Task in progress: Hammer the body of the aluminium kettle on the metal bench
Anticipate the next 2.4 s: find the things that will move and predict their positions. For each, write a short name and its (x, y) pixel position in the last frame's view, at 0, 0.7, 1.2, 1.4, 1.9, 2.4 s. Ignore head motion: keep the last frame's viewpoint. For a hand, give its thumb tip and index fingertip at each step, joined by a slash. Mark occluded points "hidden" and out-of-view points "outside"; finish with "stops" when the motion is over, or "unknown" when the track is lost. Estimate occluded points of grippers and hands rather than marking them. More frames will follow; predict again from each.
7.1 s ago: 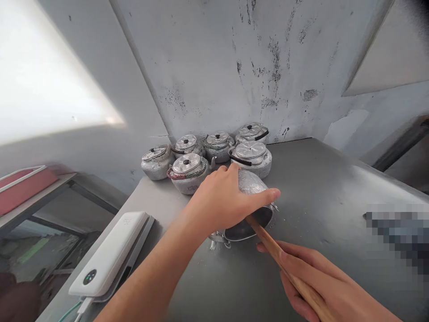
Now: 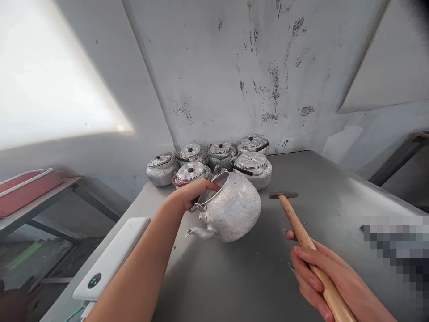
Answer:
lidless aluminium kettle: (230, 207) (228, 221) (224, 213) (223, 217) (225, 221) (226, 220)
left hand: (222, 192)/(221, 196) (221, 198)/(234, 187) (216, 199)/(236, 177) (222, 208)/(236, 180) (229, 223)/(239, 163) (227, 224)/(242, 163)
right hand: (286, 243)/(292, 247) (288, 240)/(281, 238) stops

